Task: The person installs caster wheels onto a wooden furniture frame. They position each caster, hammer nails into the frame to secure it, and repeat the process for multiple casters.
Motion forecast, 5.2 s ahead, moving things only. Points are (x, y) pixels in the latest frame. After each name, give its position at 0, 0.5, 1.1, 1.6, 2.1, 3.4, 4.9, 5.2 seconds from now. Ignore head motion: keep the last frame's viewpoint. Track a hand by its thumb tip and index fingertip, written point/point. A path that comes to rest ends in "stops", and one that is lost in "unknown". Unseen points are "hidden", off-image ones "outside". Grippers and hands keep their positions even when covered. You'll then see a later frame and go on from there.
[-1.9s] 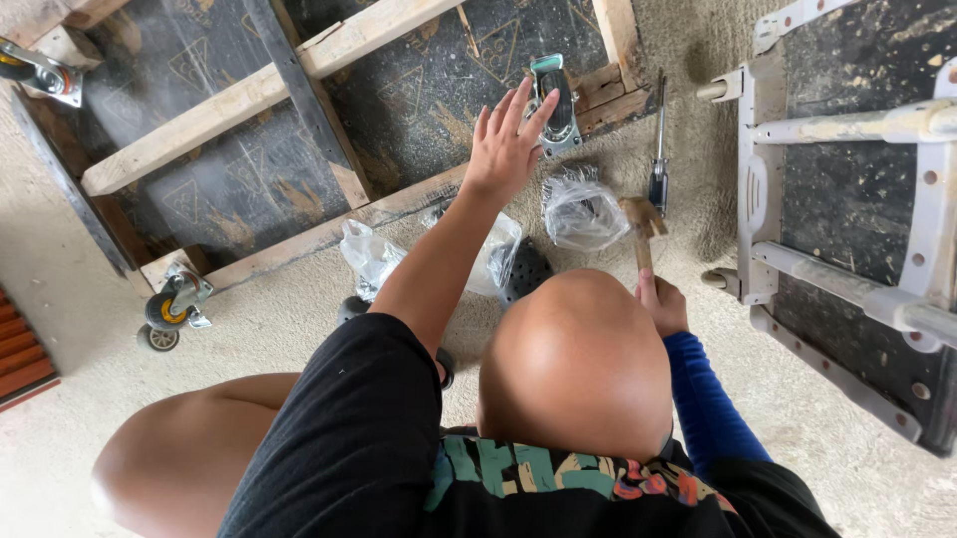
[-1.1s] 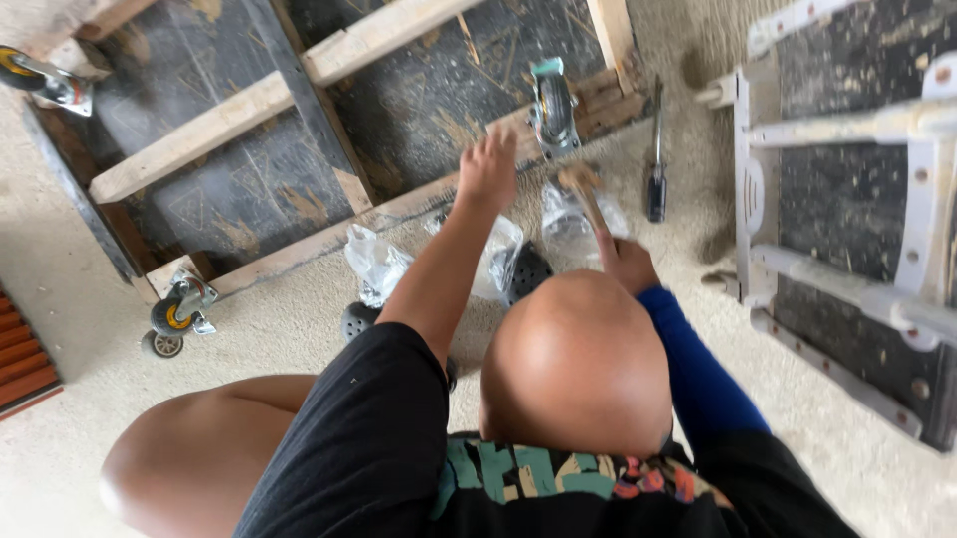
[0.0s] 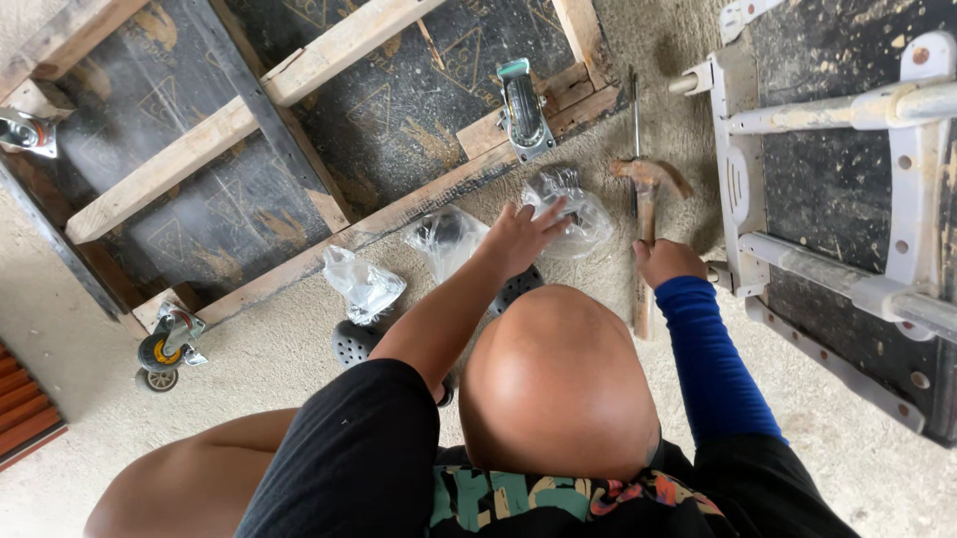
wooden-handled claw hammer: (646, 209) (670, 206) (670, 206) (670, 206) (670, 206) (620, 218) (566, 196) (588, 189)
clear plastic bag of nails: (568, 212) (558, 207) (561, 200) (553, 205) (554, 207) (545, 219) stops
left hand: (528, 245)/(566, 221) (530, 230)/(553, 200) (528, 225)/(551, 173) (533, 246)/(537, 208) (570, 221)/(570, 207) (535, 165)/(538, 155) (537, 154)/(539, 154) (534, 170)/(533, 151)
right hand: (639, 240)/(657, 259) (558, 200)/(573, 198) (551, 204)/(566, 199) (560, 202)/(572, 199) (568, 215)/(575, 211) (603, 247)/(609, 245) (565, 222)/(576, 220) (576, 219)/(589, 227)

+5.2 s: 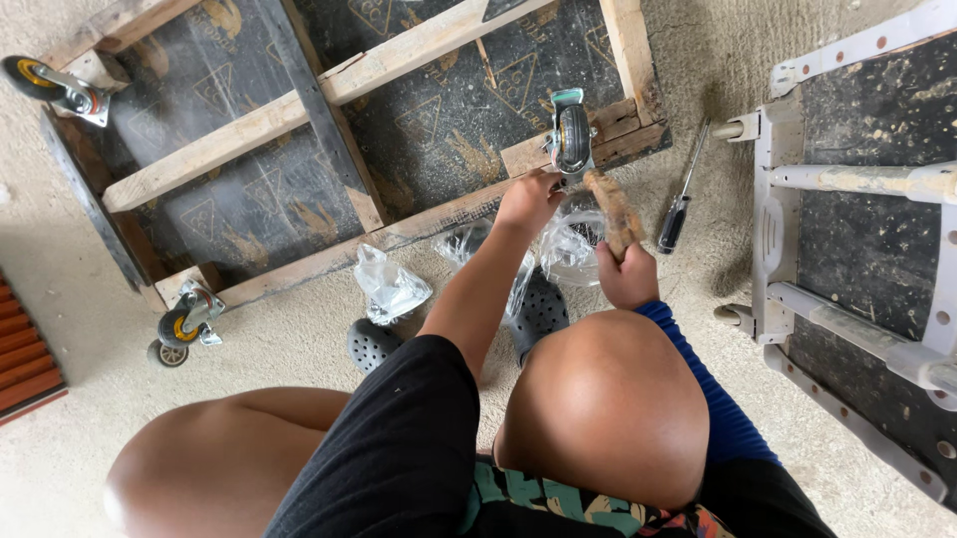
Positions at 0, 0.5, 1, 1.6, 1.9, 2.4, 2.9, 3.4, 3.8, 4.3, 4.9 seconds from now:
wooden-handled claw hammer: (616, 218) (603, 213) (602, 210) (615, 210) (618, 212) (672, 196) (633, 209) (641, 212) (638, 204) (647, 216) (602, 204)
left hand: (564, 192)/(565, 174) (479, 247)/(468, 201) (485, 246)/(473, 195) (488, 244)/(478, 194) (492, 243)/(480, 190) (496, 239)/(481, 188) (486, 249)/(468, 207) (484, 246)/(467, 207) stops
right hand: (599, 245)/(610, 254) (592, 239)/(603, 241) (592, 235)/(601, 234) (601, 233)/(611, 242) (602, 231)/(612, 227) (633, 250)/(637, 262) (615, 259)/(624, 262) (618, 265)/(622, 271) (620, 265)/(625, 270) (616, 259)/(622, 263) (606, 256)/(614, 254)

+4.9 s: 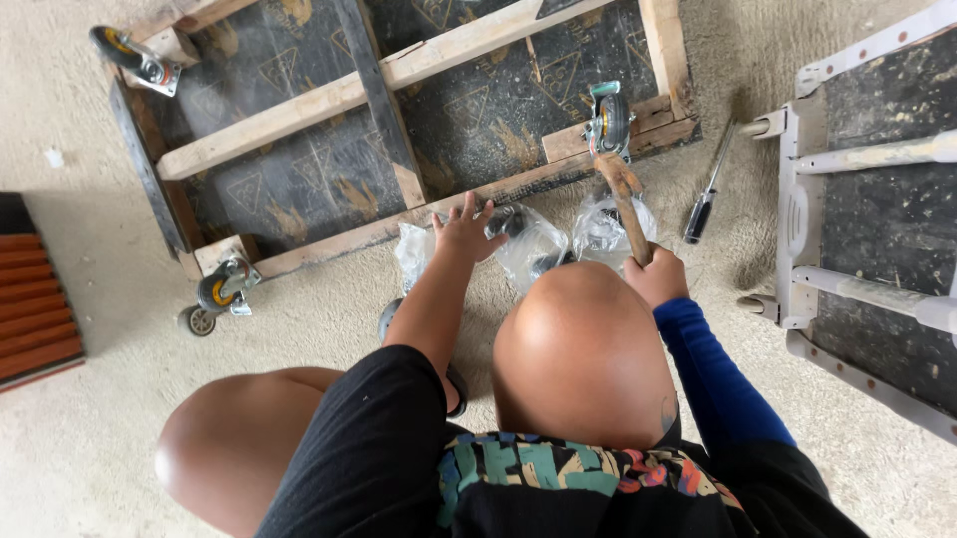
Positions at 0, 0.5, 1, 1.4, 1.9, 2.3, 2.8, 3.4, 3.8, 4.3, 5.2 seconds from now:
wooden-handled claw hammer: (627, 205) (641, 197) (627, 193) (646, 215) (626, 210) (659, 208) (618, 222) (640, 219) (671, 203) (660, 203) (610, 198)
right hand: (628, 256)/(634, 255) (637, 252)/(643, 251) (625, 251)/(631, 255) (638, 273)/(642, 271) (622, 261)/(631, 267) (633, 263)/(632, 277) (600, 272)/(599, 283) (612, 278)/(613, 282) (624, 263)/(625, 267) (615, 259)/(615, 265) (616, 252)/(623, 247)

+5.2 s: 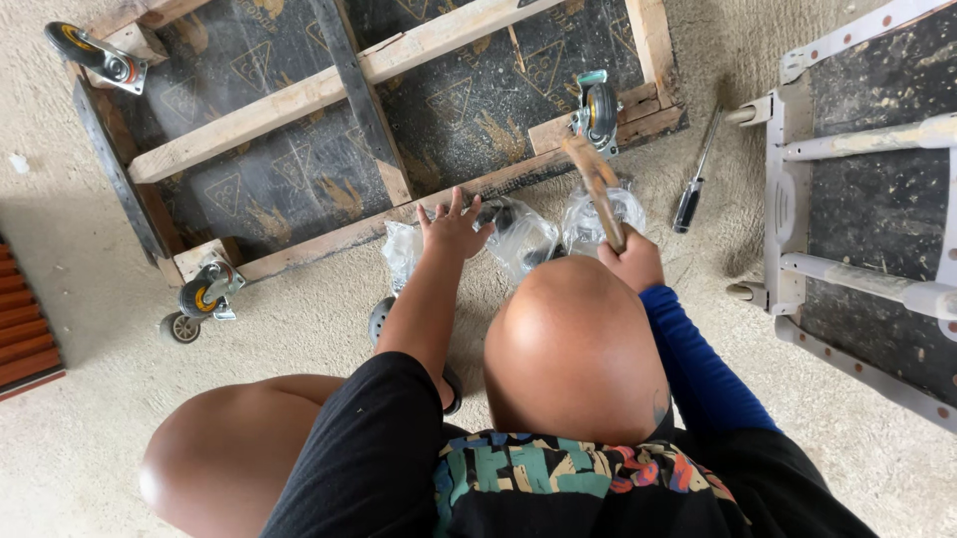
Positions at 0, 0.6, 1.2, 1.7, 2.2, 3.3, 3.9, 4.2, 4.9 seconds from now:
wooden-handled claw hammer: (598, 188) (634, 199) (622, 202) (625, 208) (632, 210) (615, 152) (666, 154) (612, 167) (660, 161)
left hand: (492, 225)/(477, 196) (496, 228)/(480, 198) (493, 228)/(478, 200) (493, 224)/(478, 198) (496, 227)/(482, 198) (500, 222)/(485, 194) (507, 219)/(491, 192) stops
right hand: (605, 243)/(612, 238) (635, 257)/(641, 254) (627, 260)/(635, 257) (624, 265)/(632, 260) (638, 269)/(649, 267) (624, 222)/(630, 223) (645, 219)/(652, 223) (633, 232)/(640, 236) (649, 228)/(656, 230)

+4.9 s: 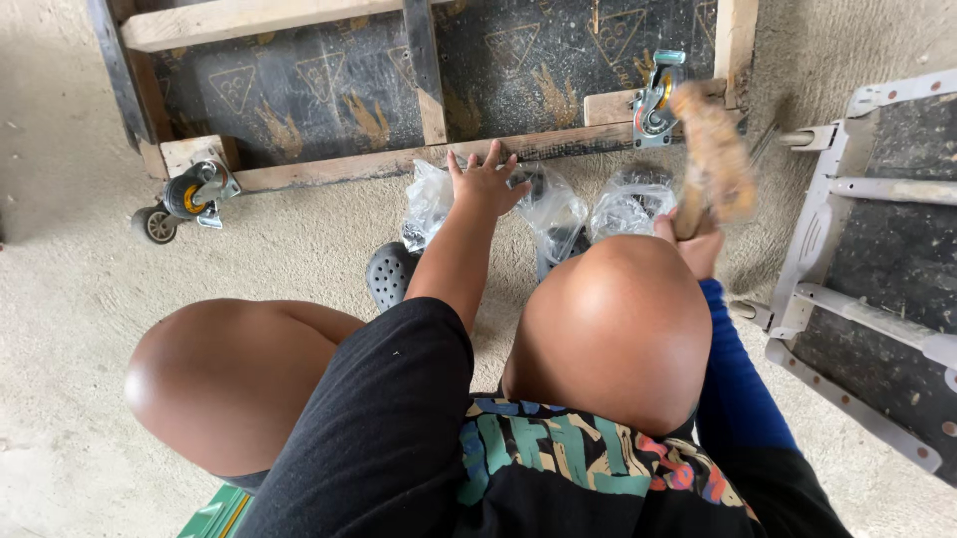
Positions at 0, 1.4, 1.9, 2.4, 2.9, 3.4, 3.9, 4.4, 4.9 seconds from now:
wooden-handled claw hammer: (709, 161) (684, 253) (719, 255) stops
swivel caster wheel with brake: (658, 102) (658, 102) (658, 102) (646, 92) (607, 102) (628, 117) (623, 132) (627, 137) (639, 136)
left hand: (529, 188)/(513, 157) (585, 197)/(599, 148) (587, 151)/(580, 135) (533, 159)/(533, 130) (475, 201)/(469, 151) (474, 213)/(475, 151) (483, 214)/(487, 155) (491, 219)/(496, 158) (497, 223)/(510, 158)
right hand: (662, 227)/(667, 230) (622, 291)/(633, 261) (588, 211)/(597, 188) (579, 125)/(644, 98) (589, 140)/(615, 85) (546, 151)/(554, 156) (596, 157)/(640, 140) (611, 161)/(640, 163) (631, 192)/(669, 130)

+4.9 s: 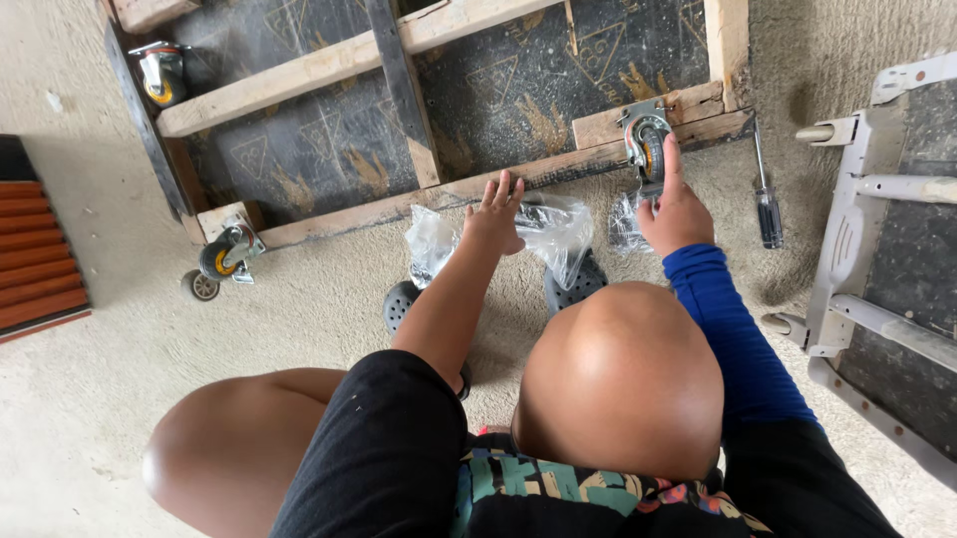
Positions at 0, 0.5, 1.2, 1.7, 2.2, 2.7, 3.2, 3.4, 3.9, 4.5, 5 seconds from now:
swivel caster wheel with brake: (649, 145) (647, 148) (654, 145) (652, 141) (654, 145) (649, 146) (638, 145) (633, 145) (611, 118) (635, 108) (637, 127)
left hand: (515, 246)/(521, 180) (514, 245)/(517, 179) (510, 243)/(525, 179) (506, 241)/(524, 177) (508, 239)/(524, 177) (511, 243)/(521, 179) (508, 244)/(513, 181) (505, 245)/(512, 181) (495, 244)/(496, 179) (485, 244)/(487, 179) (494, 246)/(500, 181)
right hand: (647, 203)/(679, 136) (631, 261)/(646, 250) (689, 145)/(646, 173) (673, 148)/(650, 174) (695, 152)/(649, 178) (686, 165)/(667, 201) (653, 131)/(648, 167) (648, 133)/(633, 161) (529, 210)/(535, 188) (563, 135)/(623, 72) (676, 121)/(664, 96)

